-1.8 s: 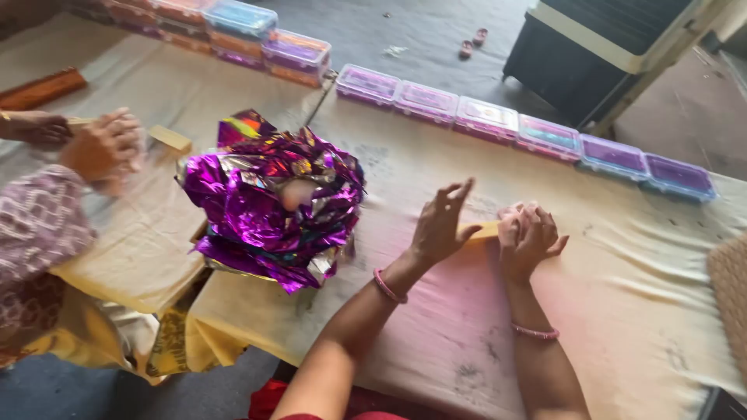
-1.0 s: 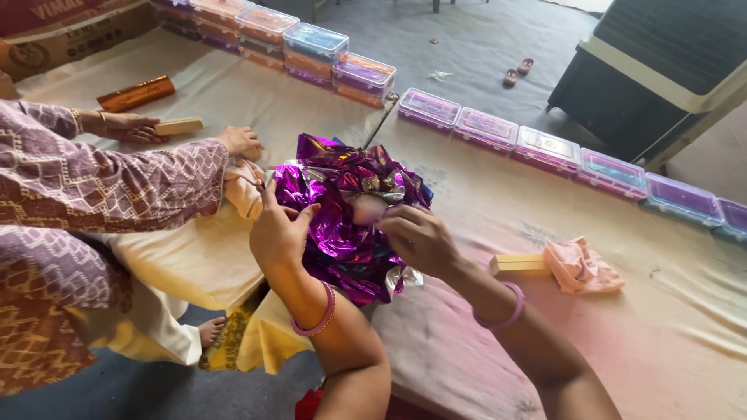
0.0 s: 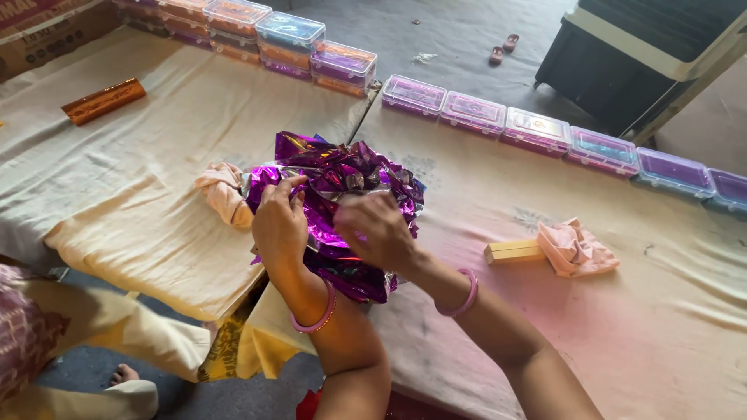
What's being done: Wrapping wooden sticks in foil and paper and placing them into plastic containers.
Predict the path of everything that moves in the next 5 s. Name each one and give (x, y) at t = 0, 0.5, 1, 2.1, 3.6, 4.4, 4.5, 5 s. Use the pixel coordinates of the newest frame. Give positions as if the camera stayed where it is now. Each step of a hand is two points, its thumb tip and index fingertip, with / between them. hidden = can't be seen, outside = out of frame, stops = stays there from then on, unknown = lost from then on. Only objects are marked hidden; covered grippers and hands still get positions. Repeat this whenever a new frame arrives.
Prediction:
bundle of wooden sticks: (515, 251) (515, 251) (515, 251) (556, 253) (594, 236) (509, 270) (507, 270) (515, 278)
purple and silver foil sheet: hidden hidden hidden (490, 259) (500, 257) stops
left hand: (301, 190)/(300, 177) (309, 187)/(305, 167) (301, 179)/(297, 162) (524, 315)/(536, 302) (505, 285)/(491, 239) (493, 245)/(489, 225) (499, 275)/(495, 246) (485, 286)/(496, 261)
right hand: (336, 231)/(336, 219) (326, 265)/(329, 238) (330, 256)/(346, 183) (543, 252)/(566, 246) (561, 248)/(586, 236) (500, 284)/(505, 255) (507, 272)/(513, 249) (538, 248)/(530, 239)

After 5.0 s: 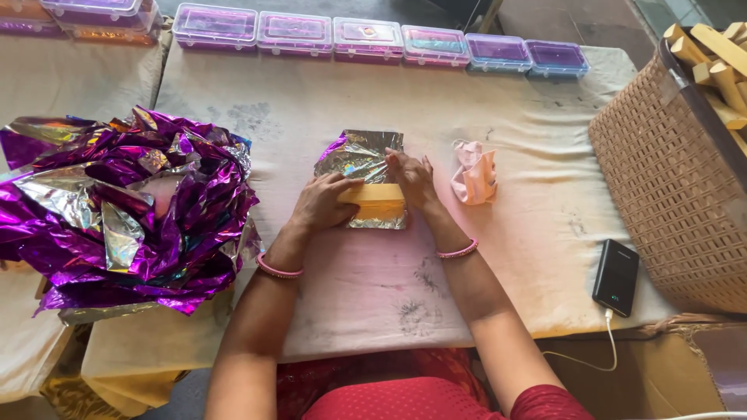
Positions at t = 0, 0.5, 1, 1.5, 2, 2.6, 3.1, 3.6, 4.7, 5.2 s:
left hand: (357, 209)/(360, 182) (354, 204)/(350, 176) (352, 209)/(354, 185) (353, 205)/(353, 177) (350, 216)/(348, 192) (353, 198)/(348, 190) (354, 192)/(347, 191) (356, 187)/(346, 183) (352, 188)/(343, 183) (349, 180)/(342, 178)
right hand: (392, 156)/(388, 149) (380, 169)/(386, 148) (393, 226)/(390, 196) (386, 219)/(386, 213) (394, 204)/(398, 203) (397, 195)/(406, 193) (397, 194)/(406, 192) (395, 189)/(404, 189) (408, 194)/(397, 187) (393, 197)/(391, 183)

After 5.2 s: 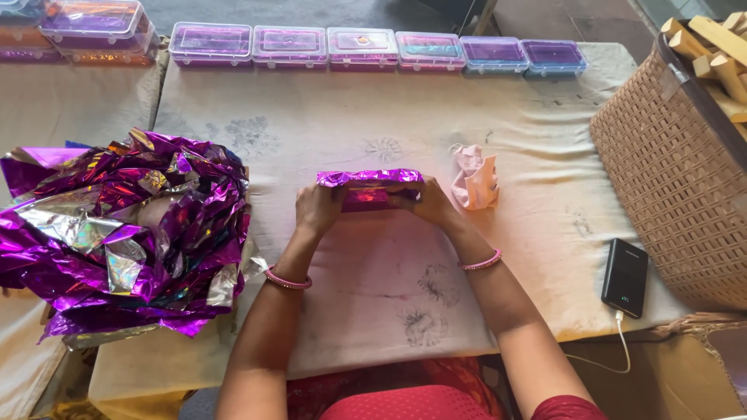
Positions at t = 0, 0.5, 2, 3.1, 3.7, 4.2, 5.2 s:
purple and silver foil sheet: (370, 188) (362, 173) (361, 173) (368, 172) (367, 170) (373, 180) (369, 186)
left hand: (346, 186)/(339, 184) (343, 176)/(344, 172) (363, 194)/(354, 183) (372, 187)/(357, 160) (365, 198)/(373, 175) (367, 209)/(368, 183) (368, 216)/(371, 186)
right hand: (390, 202)/(387, 188) (386, 178)/(387, 176) (383, 184)/(377, 179) (395, 195)/(387, 177) (394, 183)/(387, 172) (401, 167)/(407, 156) (400, 168)/(399, 170)

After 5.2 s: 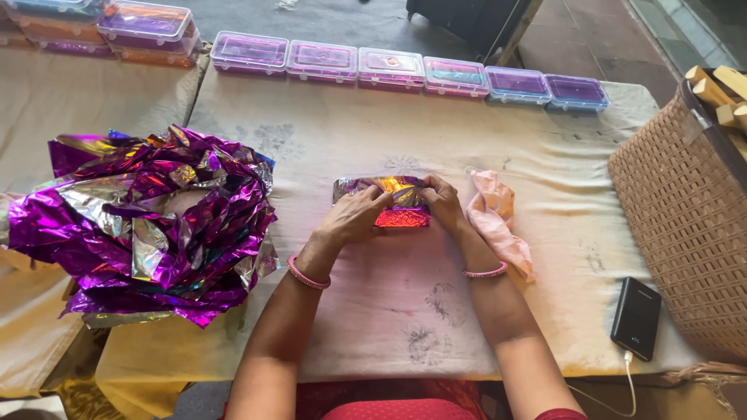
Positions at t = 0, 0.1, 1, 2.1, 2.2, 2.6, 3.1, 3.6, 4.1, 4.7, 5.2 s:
left hand: (382, 231)/(388, 202) (389, 233)/(390, 203) (379, 221)/(385, 213) (384, 238)/(389, 215) (387, 234)/(387, 216) (383, 219)/(383, 214) (380, 218)/(385, 212) (380, 212)/(380, 208) (380, 231)/(381, 212) (379, 232)/(379, 207) (400, 202)/(381, 192)
right hand: (418, 187)/(417, 189) (417, 187)/(417, 187) (416, 183)/(419, 182) (423, 177)/(421, 176) (432, 176)/(442, 160) (401, 226)/(406, 219) (409, 211)/(407, 206) (397, 226)/(390, 217) (398, 218)/(395, 212) (400, 230)/(392, 210) (404, 217)/(398, 203)

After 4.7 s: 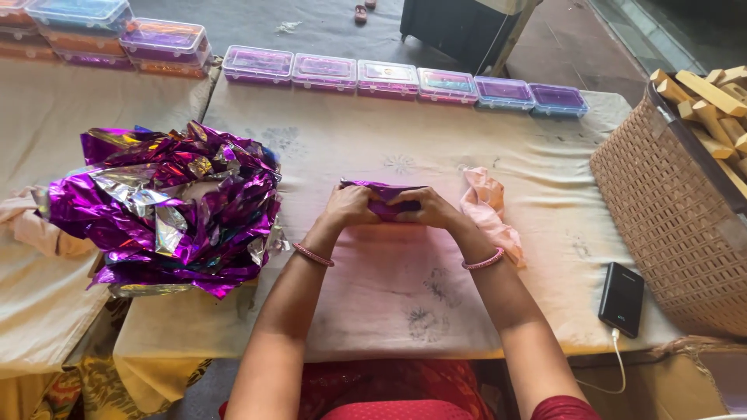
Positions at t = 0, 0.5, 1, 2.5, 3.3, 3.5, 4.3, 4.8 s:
left hand: (378, 224)/(377, 201) (397, 193)/(379, 187) (394, 187)/(382, 189) (379, 181)/(343, 149) (374, 192)/(372, 188) (373, 190)/(373, 188) (384, 207)/(379, 183) (380, 201)/(376, 198)
right hand: (397, 220)/(389, 201) (401, 209)/(396, 196) (396, 197)/(390, 193) (403, 195)/(412, 189) (400, 196)/(401, 190) (401, 202)/(398, 190) (401, 205)/(394, 193) (396, 205)/(401, 195)

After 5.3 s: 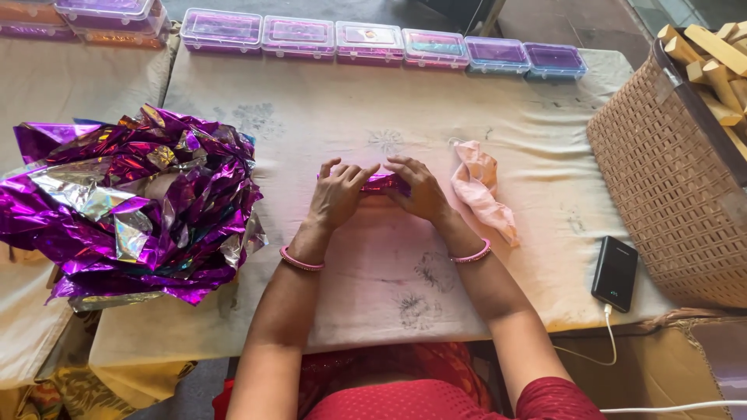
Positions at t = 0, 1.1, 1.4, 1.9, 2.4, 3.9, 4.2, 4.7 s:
purple and silver foil sheet: (375, 183) (372, 185) (374, 184) (370, 201) (371, 189) (391, 192) (391, 187) (386, 181)
left hand: (368, 192)/(377, 163) (366, 179)/(370, 176) (367, 181)/(373, 179) (372, 198)/(364, 192) (359, 183)/(359, 180) (376, 187)/(374, 189) (374, 185)/(373, 186) (371, 178)/(368, 180)
right hand: (385, 194)/(386, 168) (386, 190)/(386, 183) (387, 190)/(386, 181) (389, 196)/(386, 189) (391, 199)/(387, 184) (597, 202)/(601, 202) outside outside

